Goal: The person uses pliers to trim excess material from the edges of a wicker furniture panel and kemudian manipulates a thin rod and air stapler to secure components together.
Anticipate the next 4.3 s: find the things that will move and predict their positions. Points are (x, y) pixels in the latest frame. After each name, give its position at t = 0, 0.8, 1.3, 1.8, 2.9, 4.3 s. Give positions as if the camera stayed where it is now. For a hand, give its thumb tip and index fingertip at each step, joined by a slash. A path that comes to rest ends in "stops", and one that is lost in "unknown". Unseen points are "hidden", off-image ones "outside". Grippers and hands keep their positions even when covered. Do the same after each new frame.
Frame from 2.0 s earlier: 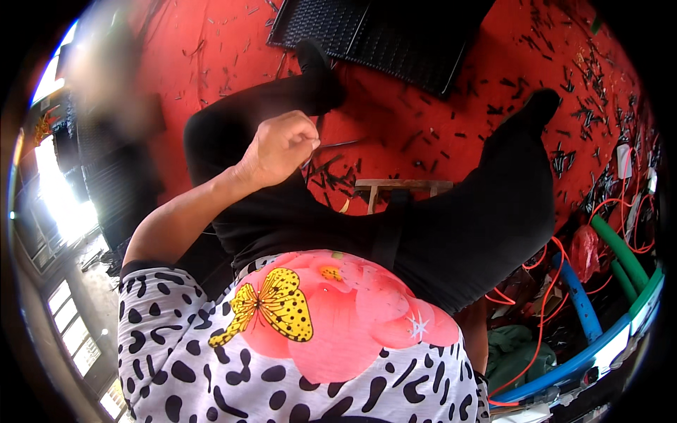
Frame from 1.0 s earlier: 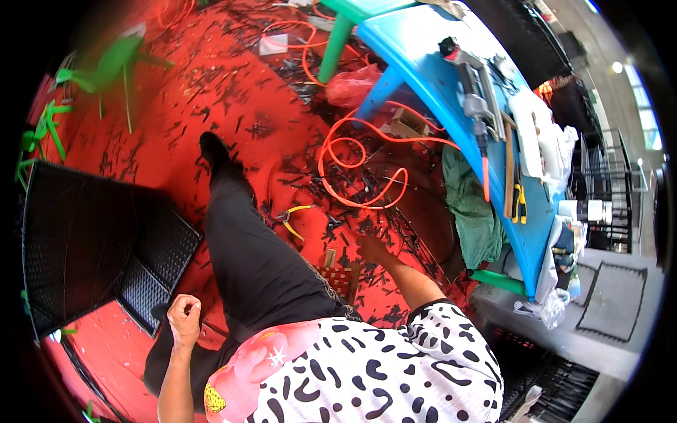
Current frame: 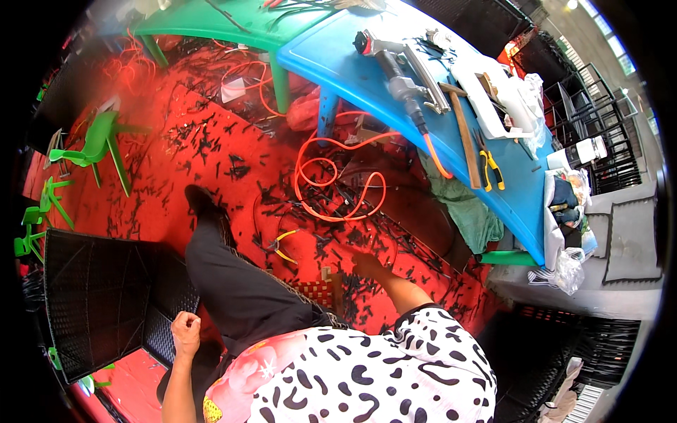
flat metal weaving tool with wrapped handle: hidden hidden hidden (258, 57) (208, 267) (217, 267)
left hand: (196, 318)/(195, 319) (175, 321)/(173, 324) (192, 337)/(190, 340) (213, 303)/(215, 305) (236, 280)/(238, 281) (218, 283)/(225, 287)
right hand: (354, 268)/(354, 259) (526, 109)/(525, 105) (506, 103)/(512, 106) (254, 24)/(236, 29) (209, 271)/(213, 270) (216, 264)/(217, 261)

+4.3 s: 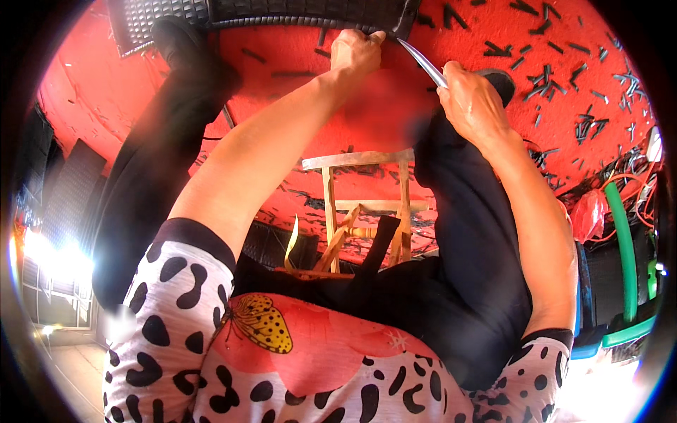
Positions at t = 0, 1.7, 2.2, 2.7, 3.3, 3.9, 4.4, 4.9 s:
flat metal weaving tool with wrapped handle: (439, 78) (440, 64) (423, 53) (405, 60) (376, 89) (358, 82) (371, 83) (383, 84)
left hand: (379, 31)/(372, 46) (376, 44)/(346, 47) (381, 30)/(375, 54) (421, 73)/(458, 81) (383, 77)/(387, 95) (379, 62)/(377, 75) (353, 82)/(368, 78) (384, 76)/(387, 89)
right hand: (447, 81)/(453, 77) (450, 69)/(434, 50) (439, 66)/(431, 58) (408, 76)/(416, 73) (492, 92)/(489, 76) (457, 268)/(459, 263) (541, 345)/(540, 347) (554, 355)/(558, 353)

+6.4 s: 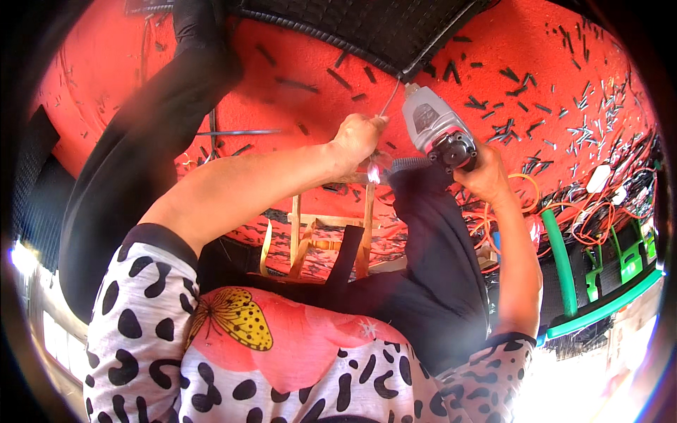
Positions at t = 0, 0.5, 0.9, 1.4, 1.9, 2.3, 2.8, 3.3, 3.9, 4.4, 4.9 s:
flat metal weaving tool with wrapped handle: (382, 116) (379, 120) (377, 120) (342, 105) (317, 90) (304, 94) (323, 120) (339, 120) (336, 126) (329, 122) (338, 125)
gray pneumatic air stapler: (438, 127) (434, 122) (426, 123) (424, 120) (425, 115) (421, 109) (439, 129) (504, 119) (512, 118) stops
left hand: (388, 115)/(384, 134) (382, 116)/(375, 139) (387, 115)/(377, 133) (349, 100)/(345, 115) (326, 83)/(321, 100) (313, 82)/(309, 104) (334, 116)/(320, 135) (347, 117)/(335, 134) (344, 123)/(335, 137) (341, 118)/(330, 134) (348, 124)/(339, 137)
right hand: (460, 166)/(458, 142) (449, 158)/(447, 129) (441, 159)/(445, 117) (439, 154)/(442, 130) (439, 150)/(440, 121) (433, 145)/(435, 113) (457, 162)/(461, 131) (505, 145)/(520, 128) (404, 77)/(422, 79) (401, 79)/(409, 76) (396, 70)/(411, 75)

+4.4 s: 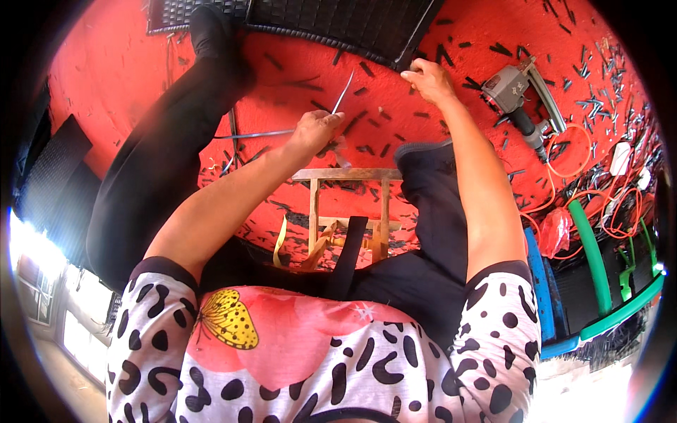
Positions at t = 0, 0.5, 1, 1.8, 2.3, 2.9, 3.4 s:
flat metal weaving tool with wrapped handle: (333, 114) (341, 117) (337, 116) (475, 125) (499, 20) hidden hidden
left hand: (343, 110)/(335, 125) (351, 114)/(344, 128) (346, 112)/(338, 127) (343, 46)/(352, 32) (347, 54)/(350, 48) (308, 104)/(304, 80) (281, 135)/(282, 106)
right hand: (401, 71)/(410, 70) (394, 63)/(411, 67) (394, 74)/(408, 69) (470, 117)/(469, 127) (485, 13)/(486, 13) unknown

